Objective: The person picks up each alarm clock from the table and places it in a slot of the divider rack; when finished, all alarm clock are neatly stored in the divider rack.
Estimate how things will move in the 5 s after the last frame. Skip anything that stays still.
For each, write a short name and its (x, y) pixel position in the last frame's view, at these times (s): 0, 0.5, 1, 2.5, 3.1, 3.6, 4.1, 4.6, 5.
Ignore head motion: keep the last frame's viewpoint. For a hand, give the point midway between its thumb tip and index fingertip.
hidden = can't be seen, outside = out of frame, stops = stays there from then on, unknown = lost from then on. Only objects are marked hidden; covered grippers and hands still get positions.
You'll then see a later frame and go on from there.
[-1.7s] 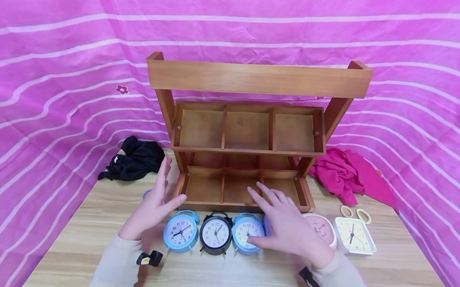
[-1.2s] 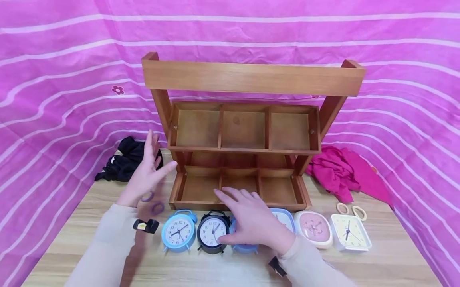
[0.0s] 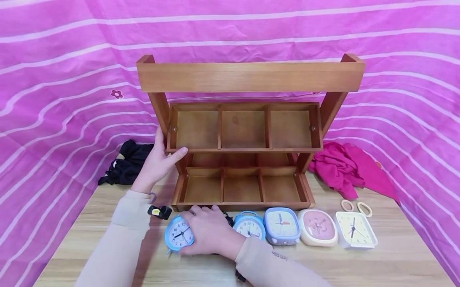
light blue round alarm clock: (181, 234) (181, 234) (180, 235) (177, 232) (176, 230) (182, 216) (191, 197) (198, 188) (200, 188)
right hand: (175, 236) (174, 236) (173, 237) (169, 234) (168, 231) (175, 216) (184, 196) (193, 186) (195, 186)

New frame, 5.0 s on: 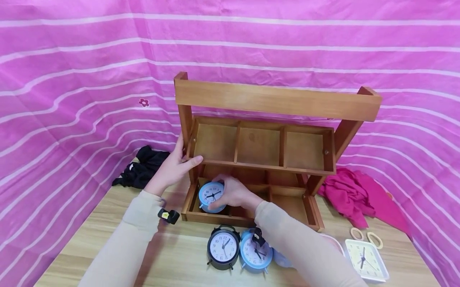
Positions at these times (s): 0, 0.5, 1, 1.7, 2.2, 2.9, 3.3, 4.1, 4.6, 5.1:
right hand: (207, 195) (207, 198) (208, 200) (208, 201) (219, 206) (214, 248) (212, 258) stops

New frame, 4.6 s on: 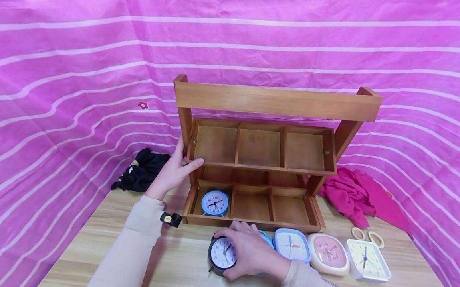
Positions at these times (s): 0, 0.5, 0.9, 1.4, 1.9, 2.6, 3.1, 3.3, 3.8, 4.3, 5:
black round alarm clock: (224, 254) (223, 254) (223, 249) (232, 223) (238, 214) (248, 202) (250, 202) (250, 202) (250, 203) (251, 205) (252, 207)
right hand: (214, 260) (213, 260) (214, 254) (224, 228) (231, 218) (242, 206) (244, 205) (245, 206) (245, 207) stops

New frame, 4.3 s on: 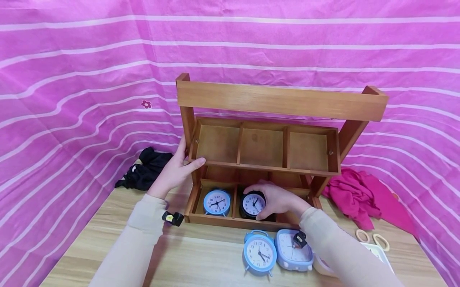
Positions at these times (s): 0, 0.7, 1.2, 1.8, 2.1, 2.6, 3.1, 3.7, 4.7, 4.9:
right hand: (248, 208) (249, 209) (249, 209) (250, 207) (250, 215) (246, 242) (245, 261) (247, 263) stops

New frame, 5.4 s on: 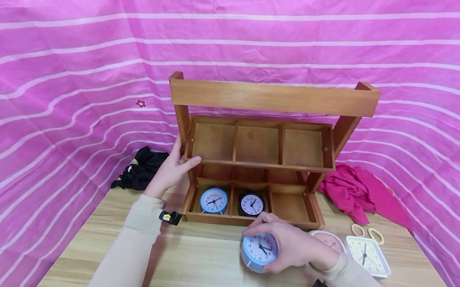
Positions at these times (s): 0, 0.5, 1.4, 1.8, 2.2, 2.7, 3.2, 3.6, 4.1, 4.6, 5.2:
light blue round alarm clock: (260, 250) (276, 229) (293, 204) stops
right hand: (250, 256) (268, 233) (286, 208) (284, 208) (283, 210) (283, 209) (283, 209) (279, 207) (279, 221) (281, 240) (284, 258)

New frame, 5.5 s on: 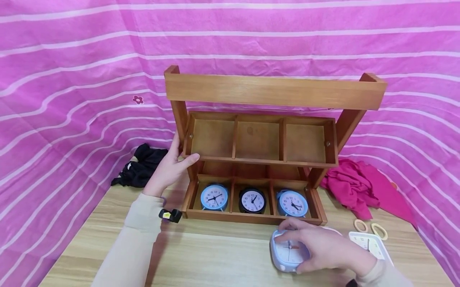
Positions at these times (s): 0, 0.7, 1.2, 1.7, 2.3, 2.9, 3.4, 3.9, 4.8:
pale blue rounded-square alarm clock: (290, 250) (291, 252) (284, 239) (271, 207) (255, 174) (225, 142) (210, 139) stops
right hand: (283, 261) (282, 263) (276, 251) (263, 219) (247, 183) (215, 150) (200, 146) (202, 147) (213, 153)

